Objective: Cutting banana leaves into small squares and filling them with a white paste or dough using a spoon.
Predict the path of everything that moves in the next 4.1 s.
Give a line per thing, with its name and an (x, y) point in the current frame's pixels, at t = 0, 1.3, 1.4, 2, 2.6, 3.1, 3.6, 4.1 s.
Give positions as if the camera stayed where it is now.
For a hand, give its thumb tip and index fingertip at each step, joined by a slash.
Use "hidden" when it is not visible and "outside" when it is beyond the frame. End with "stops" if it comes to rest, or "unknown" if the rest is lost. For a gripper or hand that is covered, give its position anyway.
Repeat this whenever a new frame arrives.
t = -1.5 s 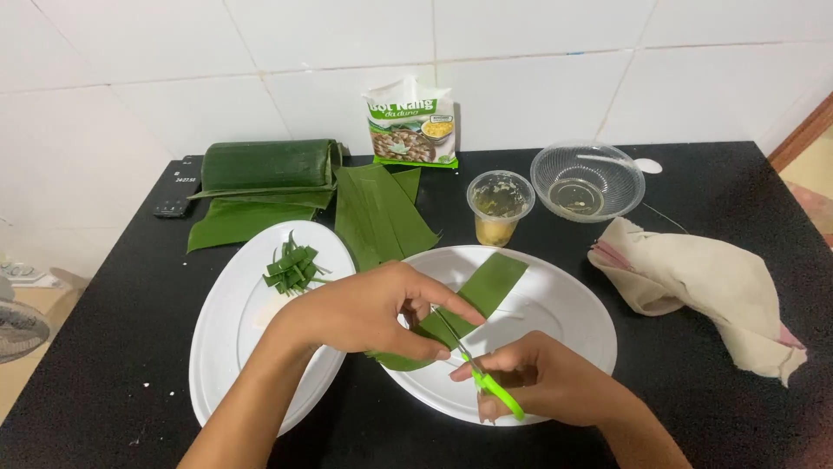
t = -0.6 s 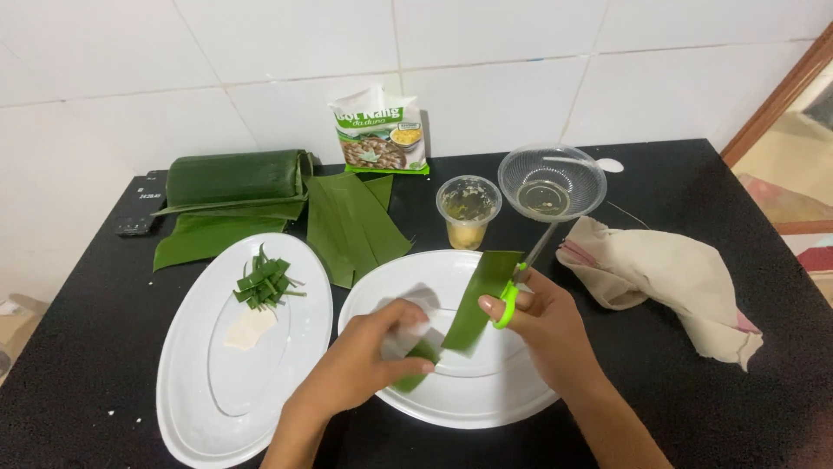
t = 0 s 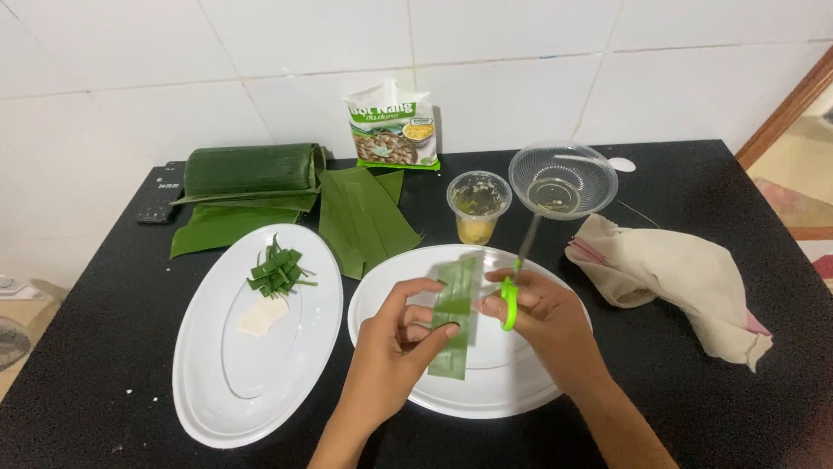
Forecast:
green-handled scissors: (515, 276) (516, 306) (515, 308) (512, 313) (508, 312) (494, 311) (497, 307) (525, 287)
banana leaf strip: (454, 313) (467, 313) (468, 311) (472, 315) (470, 316) (466, 326) (467, 325) (451, 307)
left hand: (454, 329)/(445, 295) (471, 320)/(472, 307) (467, 317)/(471, 310) (471, 320)/(471, 315) (469, 322)/(469, 317) (465, 323)/(469, 324) (461, 324)/(463, 324) (435, 303)/(437, 305)
right hand: (483, 307)/(476, 303) (485, 315)/(490, 304) (486, 316)/(493, 302) (483, 321)/(490, 306) (481, 323)/(490, 308) (472, 325)/(478, 308) (477, 321)/(480, 311) (493, 314)/(502, 302)

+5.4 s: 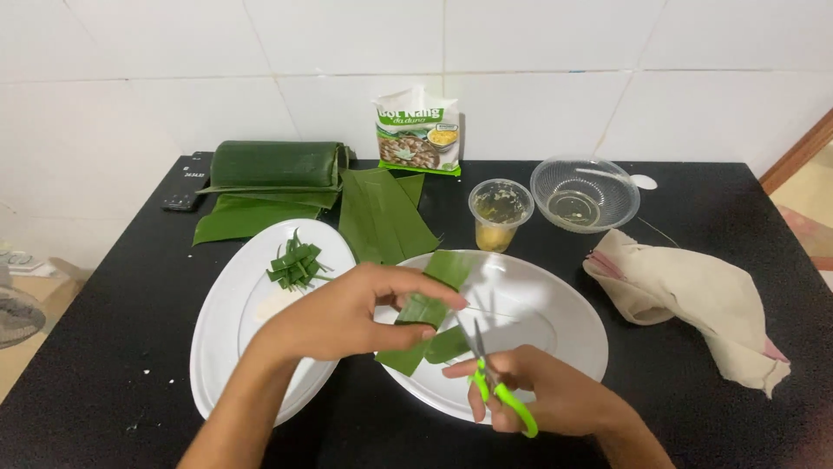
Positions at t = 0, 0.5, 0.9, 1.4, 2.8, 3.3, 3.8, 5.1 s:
green-handled scissors: (485, 370) (480, 386) (487, 374) (490, 374) (493, 374) (488, 375) (509, 345) (625, 343)
banana leaf strip: (427, 306) (454, 331) (460, 331) (461, 329) (468, 325) (471, 320) (417, 261) (402, 255)
left hand: (433, 335)/(466, 306) (446, 377)/(486, 347) (448, 374)/(494, 345) (451, 376)/(496, 342) (457, 373)/(498, 340) (455, 371)/(494, 339) (432, 292)/(459, 265) (400, 258)/(414, 266)
right hand: (479, 419)/(495, 421) (475, 440)/(497, 440) (465, 433)/(491, 434) (466, 431)/(493, 435) (472, 425)/(461, 426) (478, 422)/(446, 404) (490, 398)/(475, 369) (452, 351)/(435, 329)

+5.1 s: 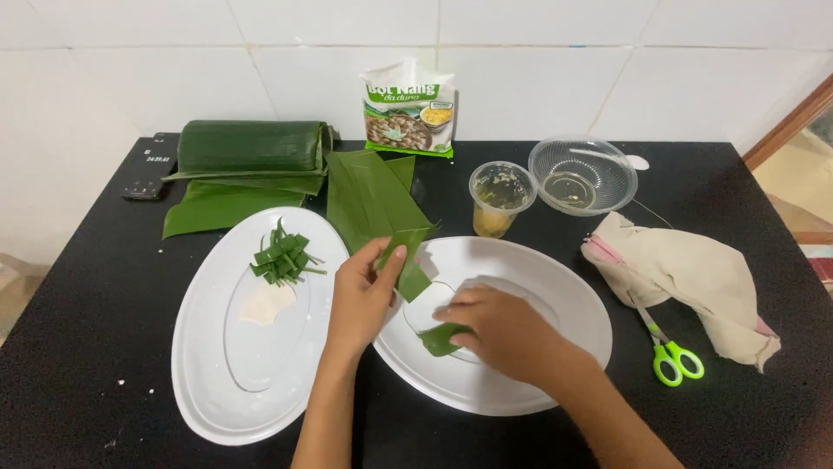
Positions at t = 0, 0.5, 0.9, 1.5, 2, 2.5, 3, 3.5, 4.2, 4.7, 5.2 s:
banana leaf strip: (404, 245) (400, 246) (426, 253) (453, 284) (424, 277) (422, 262) (473, 307) (473, 313) stops
small banana leaf square: (441, 339) (456, 341) (468, 288) (562, 254) (550, 246) stops
small banana leaf square: (413, 281) (413, 281) (453, 274) hidden hidden hidden hidden hidden hidden hidden hidden
white plastic spoon: (491, 300) (491, 300) (491, 300) (491, 300) (491, 300) (479, 288) (597, 175) (558, 247) (514, 294) (516, 290) (508, 280)
left hand: (402, 248)/(416, 256) (414, 255)/(403, 263) (436, 268)/(440, 254) (443, 280)/(449, 274) (416, 277)/(425, 262) (413, 268)/(417, 273) (460, 312)/(455, 280) (463, 315)/(461, 295) (456, 312)/(465, 300) (454, 312)/(462, 302) (453, 305)/(456, 286)
right hand: (455, 342)/(436, 319) (461, 351)/(459, 338) (474, 294)/(467, 278) (572, 262)/(580, 248) (536, 268)/(534, 247) (500, 297)/(494, 291) (611, 170)/(605, 180) (577, 260)/(574, 246) (522, 296)/(514, 298) (524, 294)/(515, 294) (509, 286)/(515, 277)

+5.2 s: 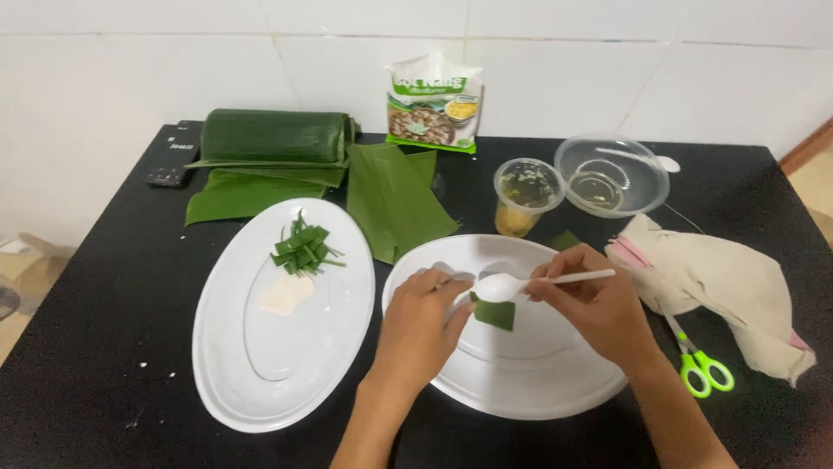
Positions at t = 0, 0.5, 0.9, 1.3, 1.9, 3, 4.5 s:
white plastic spoon: (536, 281) (306, 300) (275, 303) (281, 303) (290, 296) (539, 284) (501, 306)
small bit of white dough: hidden (275, 310) (263, 309) (267, 307) (273, 307) (479, 266) (478, 270)
left hand: (472, 304)/(475, 284) (284, 339)/(265, 328) (287, 333)/(268, 330) (283, 329)/(269, 328) (285, 323)/(274, 323) (482, 275)/(479, 256) (479, 274)/(483, 263)
right hand: (530, 287)/(536, 278) (307, 308)/(293, 304) (281, 312)/(270, 309) (293, 304)/(281, 305) (299, 300)/(287, 297) (545, 290)/(549, 279) (521, 344)/(526, 332)

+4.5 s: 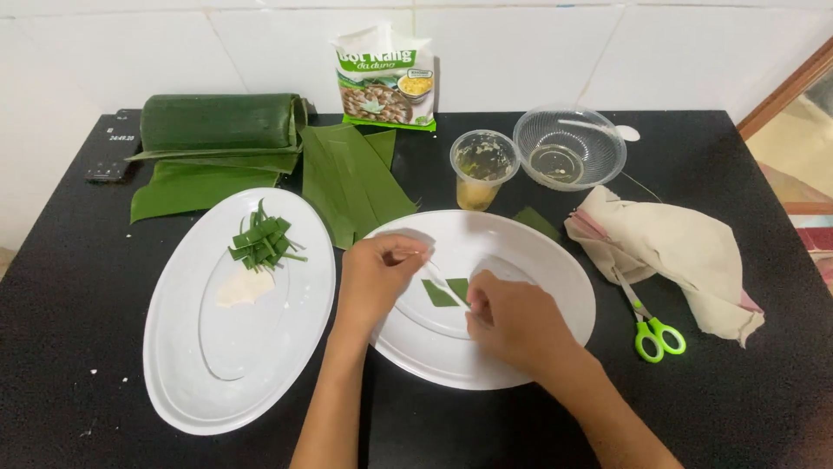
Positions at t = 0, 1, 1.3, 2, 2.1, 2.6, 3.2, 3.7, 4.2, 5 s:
white plastic spoon: (449, 289) (466, 247) (466, 247) hidden hidden hidden hidden hidden hidden hidden
small bit of white dough: (427, 254) (446, 257) (471, 275) (474, 274) (476, 276) (478, 284) (480, 283) (480, 282) (479, 285) (476, 263)
left hand: (427, 258)/(431, 247) (448, 265)/(452, 243) (474, 285)/(461, 248) (478, 279)/(475, 245) (481, 285)/(475, 244) (485, 293)/(467, 243) (489, 291)/(469, 238) (488, 289)/(469, 235) (487, 292)/(466, 233) (472, 271)/(476, 259)
right hand: (474, 324)/(479, 313) (487, 258)/(479, 242) (472, 283)/(463, 270) (474, 283)/(469, 268) (476, 284)/(470, 272) (474, 286)/(470, 276) (476, 285)/(471, 275) (475, 285)/(471, 275) (476, 286)/(470, 277) (486, 269)/(479, 258)

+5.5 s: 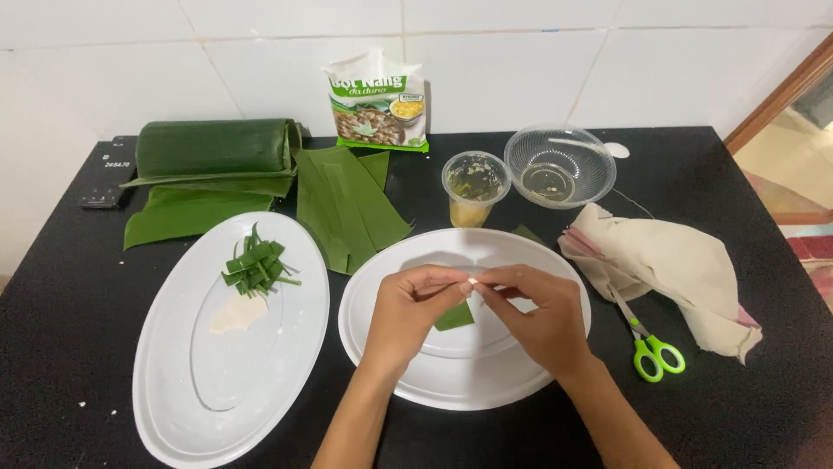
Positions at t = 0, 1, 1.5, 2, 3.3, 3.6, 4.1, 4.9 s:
small bit of white dough: (472, 281) (474, 294) (475, 303) (477, 303) (475, 283) (473, 280) (469, 276) (473, 300)
left hand: (474, 288)/(473, 275) (478, 299)/(461, 265) (484, 314)/(460, 262) (479, 312)/(459, 272) (473, 290)/(471, 276) (470, 289)/(469, 275) (478, 283)/(472, 270) (485, 307)/(466, 270)
right hand: (478, 290)/(474, 278) (477, 300)/(468, 282) (475, 305)/(465, 293) (472, 304)/(466, 296) (480, 290)/(473, 279) (485, 287)/(475, 280) (476, 286)/(465, 275) (470, 305)/(461, 289)

